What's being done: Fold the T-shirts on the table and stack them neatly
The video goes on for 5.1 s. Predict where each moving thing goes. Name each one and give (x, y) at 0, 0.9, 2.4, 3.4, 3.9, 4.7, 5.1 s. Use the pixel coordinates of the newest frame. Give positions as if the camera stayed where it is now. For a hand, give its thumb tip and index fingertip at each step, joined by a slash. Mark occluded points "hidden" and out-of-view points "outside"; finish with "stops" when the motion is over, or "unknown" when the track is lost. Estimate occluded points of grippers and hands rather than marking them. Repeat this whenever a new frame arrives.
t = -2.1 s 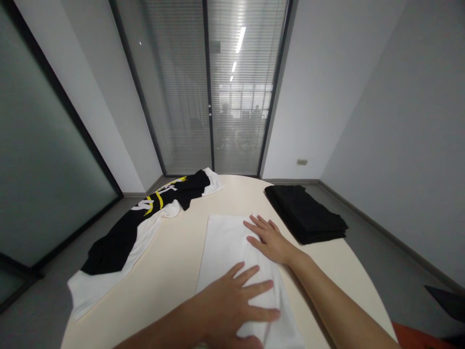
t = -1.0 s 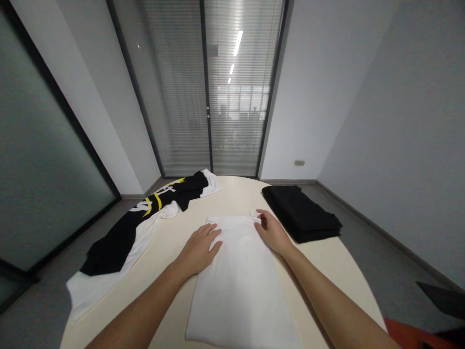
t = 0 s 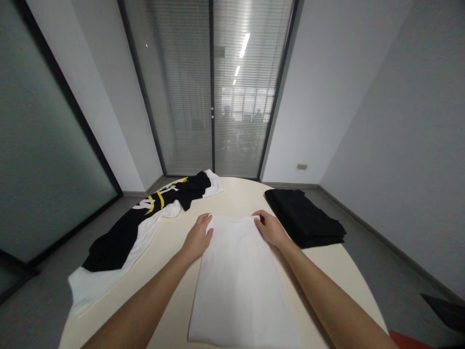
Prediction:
folded white T-shirt: (240, 273) (241, 273) (243, 269) (247, 278) (244, 277) (238, 250) (237, 251)
left hand: (210, 228)/(214, 216) (211, 231)/(210, 208) (211, 249)/(222, 244) (216, 312)/(228, 302) (199, 259)/(212, 245) (203, 235)/(210, 225) (204, 233)/(210, 226)
right hand: (256, 218)/(253, 216) (257, 220)/(260, 220) (268, 244)/(271, 242) (288, 297)/(267, 279) (265, 239)/(264, 240) (249, 267)/(247, 260) (247, 263)/(244, 268)

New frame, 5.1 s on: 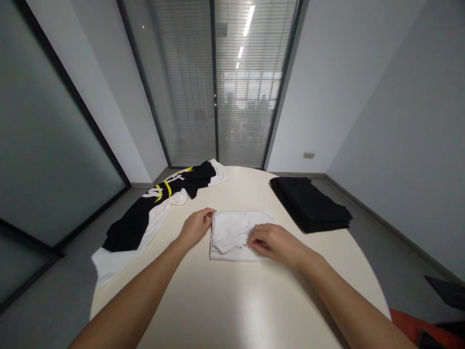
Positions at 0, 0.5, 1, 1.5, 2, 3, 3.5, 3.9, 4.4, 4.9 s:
left hand: (211, 219)/(217, 213) (211, 219)/(217, 213) (211, 218)/(217, 213) (212, 217)/(217, 214) (211, 219)/(217, 214) (210, 215)/(215, 212) (232, 258)/(239, 227) (232, 264)/(239, 228) (235, 249)/(239, 224) (231, 241)/(236, 223)
right hand: (253, 245)/(250, 250) (252, 244)/(249, 248) (244, 249)/(241, 248) (250, 256)/(239, 245) (248, 249)/(240, 246) (248, 257)/(240, 250) (269, 249)/(271, 243) (274, 245)/(274, 238) (250, 238)/(245, 216) (256, 266)/(240, 237)

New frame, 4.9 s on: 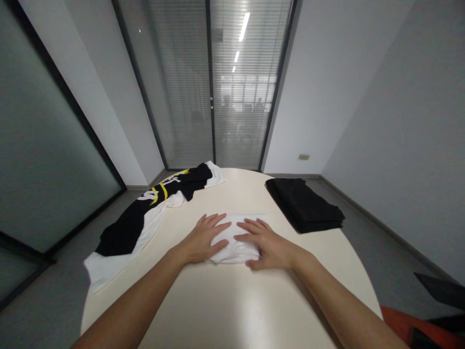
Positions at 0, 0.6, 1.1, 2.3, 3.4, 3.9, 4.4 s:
folded white T-shirt: (238, 239) (242, 240) (251, 238) (267, 215) (304, 195) stops
left hand: (227, 243)/(232, 225) (228, 247)/(235, 226) (240, 256)/(247, 234) (227, 234)/(229, 221) (228, 235)/(230, 223) (220, 225)/(223, 216) (165, 205)/(161, 204)
right hand: (251, 267)/(235, 238) (259, 223)/(266, 222) (259, 220)/(270, 229) (272, 190)/(277, 191) (280, 198)/(283, 185) (275, 200)/(274, 188) (256, 216)/(253, 212)

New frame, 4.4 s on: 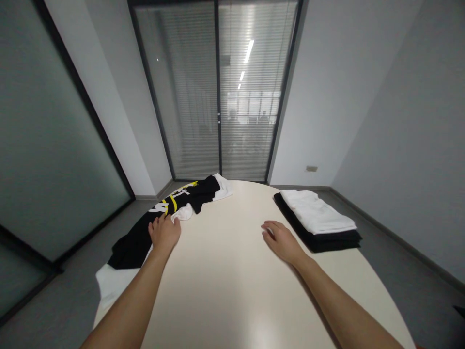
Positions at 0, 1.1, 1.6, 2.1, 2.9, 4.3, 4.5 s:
black T-shirt with white and yellow print: (159, 214) (196, 218) (204, 220) (220, 232) (228, 239) (253, 267) (251, 267)
left hand: (174, 219)/(170, 217) (229, 248)/(240, 236) (233, 246)/(241, 240) (202, 226)/(200, 219) (220, 239)/(235, 233) (245, 255)/(254, 250) (236, 253)/(240, 243)
right hand: (266, 232)/(262, 227) (266, 233)/(262, 228) (261, 239)/(257, 218) (257, 244)/(248, 242) (255, 235)/(250, 232) (263, 235)/(260, 230) (264, 233)/(261, 229)

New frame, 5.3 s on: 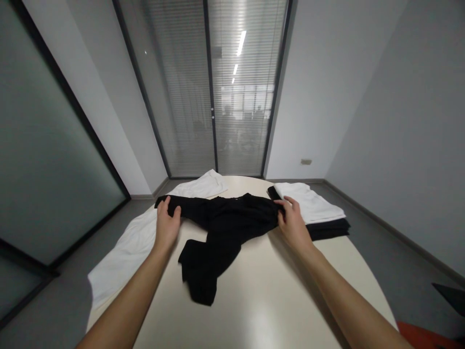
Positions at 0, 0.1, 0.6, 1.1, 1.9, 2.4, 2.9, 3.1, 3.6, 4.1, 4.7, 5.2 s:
black T-shirt with white and yellow print: (222, 228) (221, 228) (223, 232) (232, 226) (234, 219) (233, 225) (232, 224) (232, 224) (233, 220) stops
left hand: (179, 206)/(171, 196) (189, 213)/(176, 197) (202, 228)/(206, 224) (192, 216)/(190, 206) (185, 211)/(186, 209) (208, 233)/(213, 228) (207, 222)/(208, 222) (207, 222)/(207, 222) (232, 248)/(221, 239) (227, 237)/(231, 235) (208, 221)/(212, 220) (207, 216)/(210, 215)
right hand: (280, 209)/(274, 201) (269, 216)/(264, 209) (255, 229)/(251, 229) (270, 224)/(255, 215) (281, 211)/(283, 210) (274, 231)/(260, 211) (245, 253)/(241, 249) (243, 250)/(242, 244) (245, 227)/(247, 232) (240, 249)/(236, 230) (247, 229)/(248, 230) (254, 225)/(252, 226)

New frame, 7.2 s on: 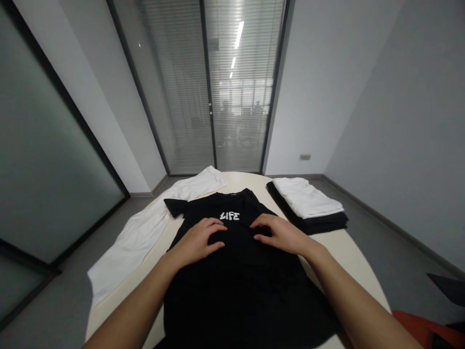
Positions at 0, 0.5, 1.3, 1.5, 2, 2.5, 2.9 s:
left hand: (223, 243)/(227, 232) (220, 255)/(220, 257) (207, 227)/(202, 216) (202, 222)/(198, 213) (192, 217)/(191, 211) (195, 219)/(195, 212) (196, 219)/(197, 213)
right hand: (256, 236)/(252, 230) (264, 239)/(260, 234) (286, 204)/(277, 200) (286, 202)/(284, 198) (290, 199)/(285, 193) (287, 204)/(279, 200) (277, 204)/(278, 203)

